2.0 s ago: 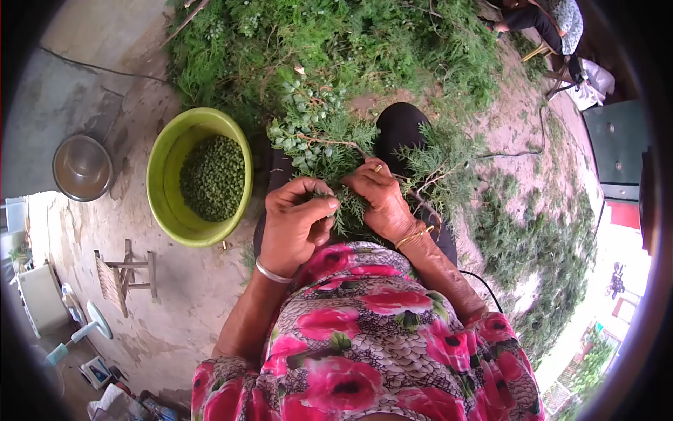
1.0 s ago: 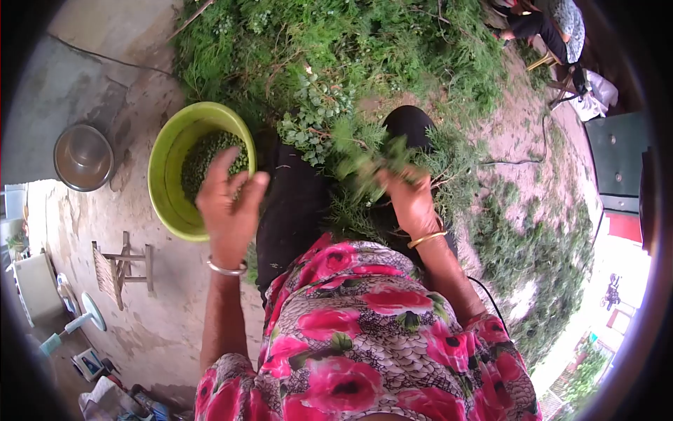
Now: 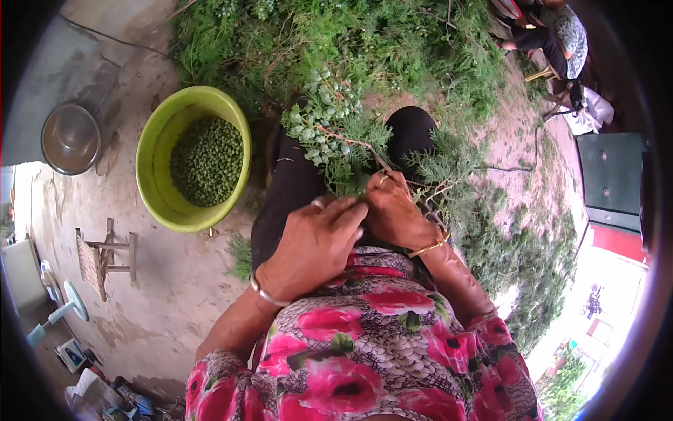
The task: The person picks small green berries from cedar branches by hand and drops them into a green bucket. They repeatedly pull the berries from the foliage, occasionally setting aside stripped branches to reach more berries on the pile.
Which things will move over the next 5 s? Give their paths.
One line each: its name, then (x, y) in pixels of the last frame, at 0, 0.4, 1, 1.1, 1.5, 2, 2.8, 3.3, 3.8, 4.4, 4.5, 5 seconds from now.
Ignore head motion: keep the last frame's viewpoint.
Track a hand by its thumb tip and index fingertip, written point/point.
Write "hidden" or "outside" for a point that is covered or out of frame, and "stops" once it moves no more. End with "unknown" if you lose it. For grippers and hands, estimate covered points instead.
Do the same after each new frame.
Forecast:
cedar branch with green berries: (368, 151) (371, 150) (355, 152) (356, 149) (370, 131) (369, 150) (375, 149) (375, 154) (367, 155) (367, 153) (365, 153) (362, 151)
handful of green berries: hidden hidden hidden hidden hidden hidden hidden hidden hidden (331, 171) (309, 174) hidden
left hand: (356, 240)/(365, 212) (335, 252)/(337, 218) (332, 260)/(327, 218) (328, 257)/(326, 214) (361, 211)/(371, 170) (373, 234)/(375, 222) (371, 168)/(364, 155) (386, 165)/(374, 160) (358, 178)/(364, 180) (310, 154)/(343, 148) (267, 152)/(316, 145) (354, 227)/(363, 198)
right hand: (366, 212)/(361, 208) (371, 213)/(364, 215) (367, 134)/(369, 130) (369, 131)/(373, 129) (380, 136)/(380, 130) (369, 151)/(377, 163) (364, 151)/(375, 163) (366, 156)/(371, 164) (370, 161)/(367, 159) (373, 157)/(381, 165) (378, 151)/(386, 162) (371, 162)/(361, 147)

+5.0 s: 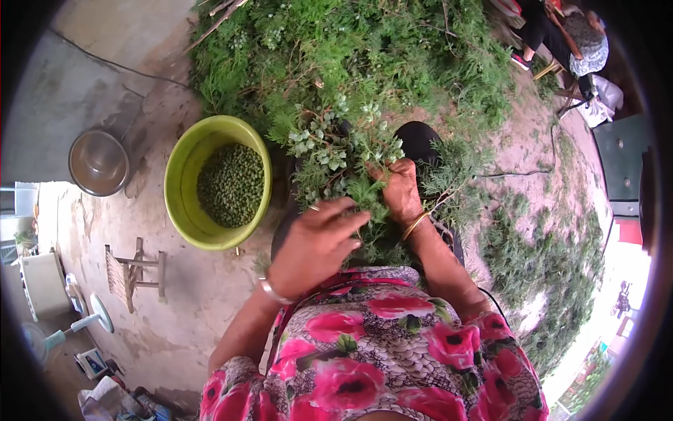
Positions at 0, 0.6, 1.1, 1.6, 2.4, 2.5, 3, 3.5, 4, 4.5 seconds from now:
handful of green berries: hidden hidden hidden (348, 197) (340, 191) (340, 191) (335, 188) (319, 216) (218, 195) (234, 171)
left hand: (352, 236)/(358, 209) (359, 226)/(364, 222) (363, 172)/(354, 165) (361, 198)/(363, 195) (358, 181)/(347, 161) (354, 184)/(346, 166) (352, 192)/(351, 185) (305, 192)/(330, 195) (213, 181)/(212, 159) (242, 163)/(236, 154)
right hand: (376, 178)/(365, 165) (371, 171)/(384, 183) (372, 174)/(377, 179) (371, 174)/(377, 178) (367, 178)/(368, 177) (367, 178)/(366, 175) (371, 177)/(369, 175) (371, 171)/(376, 175) stops

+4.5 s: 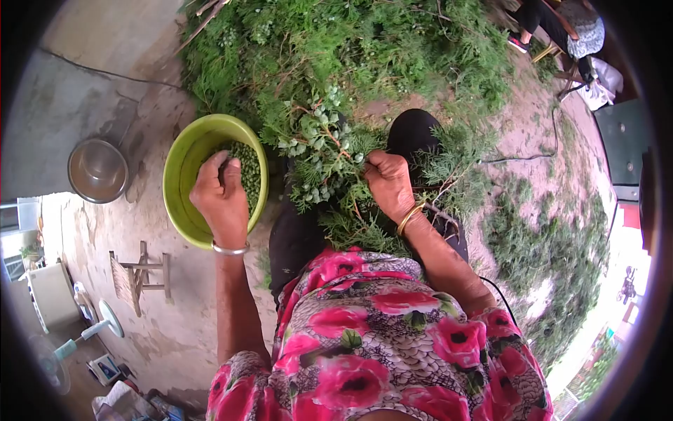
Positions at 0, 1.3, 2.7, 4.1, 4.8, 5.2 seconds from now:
cedar branch with green berries: (355, 161) (359, 168) (361, 170) (353, 173) (345, 172) (319, 185)
small cluster of berries with leaves: hidden hidden hidden (337, 220) (337, 242) (318, 223)
left hand: (231, 163)/(224, 154) (323, 166)/(321, 165) (341, 181)/(342, 169) (335, 198)/(339, 195) (307, 211)/(355, 225) (270, 199)/(326, 197)
right hand: (365, 168)/(374, 172) (360, 174)/(361, 170) (368, 182)/(348, 168) (367, 176)/(351, 164) (365, 176)/(355, 159) (353, 194)/(340, 169)

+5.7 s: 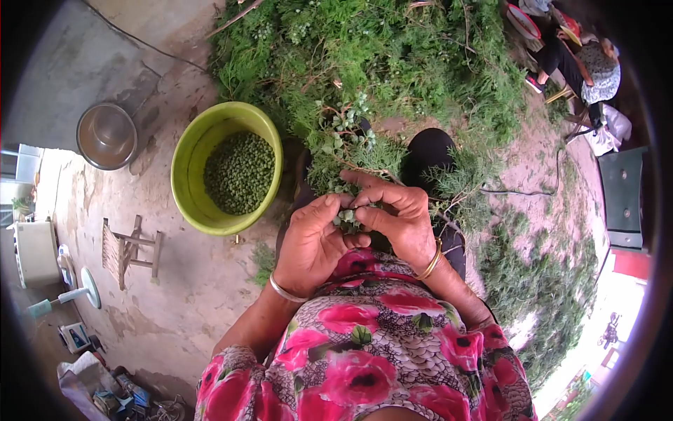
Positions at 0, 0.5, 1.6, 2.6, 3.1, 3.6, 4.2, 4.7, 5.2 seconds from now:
cedar branch with green berries: (373, 168) (373, 168) (373, 168) (374, 169) (374, 167) (374, 167) (374, 167) (362, 160) (363, 157)
small cluster of berries with leaves: (346, 219) (351, 225) (200, 196) hidden hidden hidden hidden hidden hidden
left hand: (326, 196)/(351, 199) (344, 205)/(355, 206) (193, 191)/(190, 180) (360, 199)/(355, 194) (342, 193)/(342, 191) (359, 206)/(360, 218) (348, 228)/(356, 224) (225, 182)/(214, 172) (344, 180)/(336, 157)
right hand: (359, 215)/(357, 208) (365, 204)/(362, 201) (531, 177)/(534, 167) (378, 192)/(379, 181) (424, 162)/(411, 158) (370, 211)/(368, 199) (385, 218)/(388, 195) (340, 170)/(345, 153) (356, 186)/(350, 177)

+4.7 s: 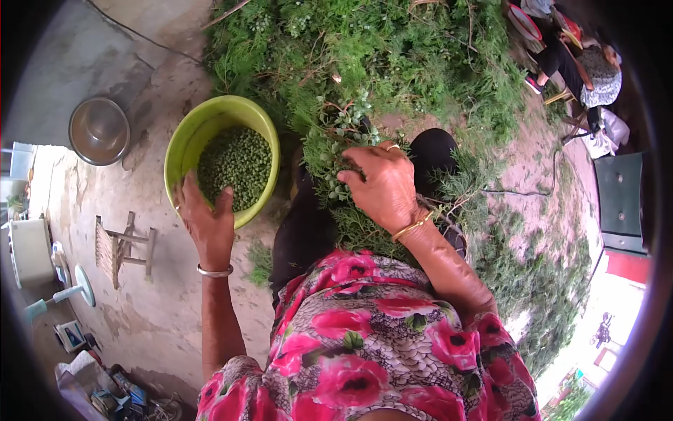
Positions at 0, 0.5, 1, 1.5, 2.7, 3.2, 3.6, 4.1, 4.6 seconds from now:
cedar branch with green berries: (368, 163) (370, 160) (375, 170) (378, 170) (373, 168) (380, 172) stops
left hand: (223, 184)/(211, 173) (350, 186)/(343, 161) (310, 170)/(322, 159) (352, 208)/(357, 212) (410, 274)/(414, 220) (385, 256)/(384, 237) (343, 179)/(351, 157) (343, 173)/(345, 148) (355, 182)/(358, 152)
right hand: (345, 173)/(350, 156) (361, 190)/(356, 182) (376, 178)/(380, 172) (401, 188)/(406, 183) (374, 183)/(394, 164) (382, 203)/(385, 192) (389, 204)/(393, 185) (381, 186)/(382, 166) (382, 180)/(384, 163)

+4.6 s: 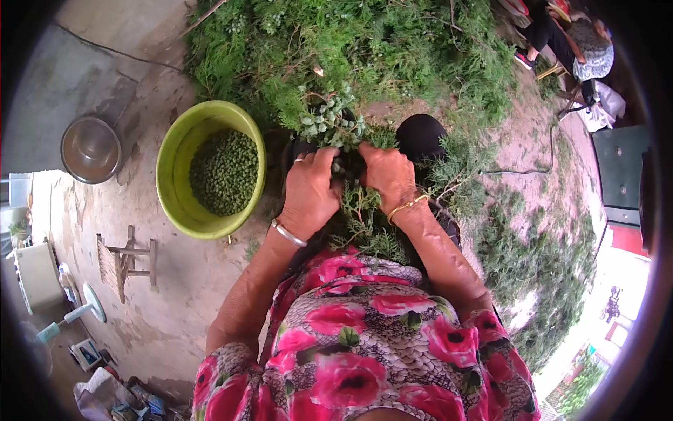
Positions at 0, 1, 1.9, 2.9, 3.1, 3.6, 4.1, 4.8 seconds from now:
cedar branch with green berries: (362, 163) (377, 172) (354, 131) (333, 140) (348, 151) (370, 159) (401, 165) (401, 167)
left hand: (335, 179)/(334, 148) (370, 265)/(377, 245) (462, 318)/(471, 277) (365, 231)/(378, 202) (319, 214)/(327, 184) (359, 240)/(359, 207) (365, 244)/(369, 204) (416, 259)/(415, 246)
right hand: (364, 174)/(366, 156) (373, 143)/(366, 138) (379, 108)/(386, 98) (371, 163)/(374, 150) (386, 147)/(396, 151) (434, 181)/(430, 167) (457, 224)/(457, 210) (435, 228)/(421, 224)

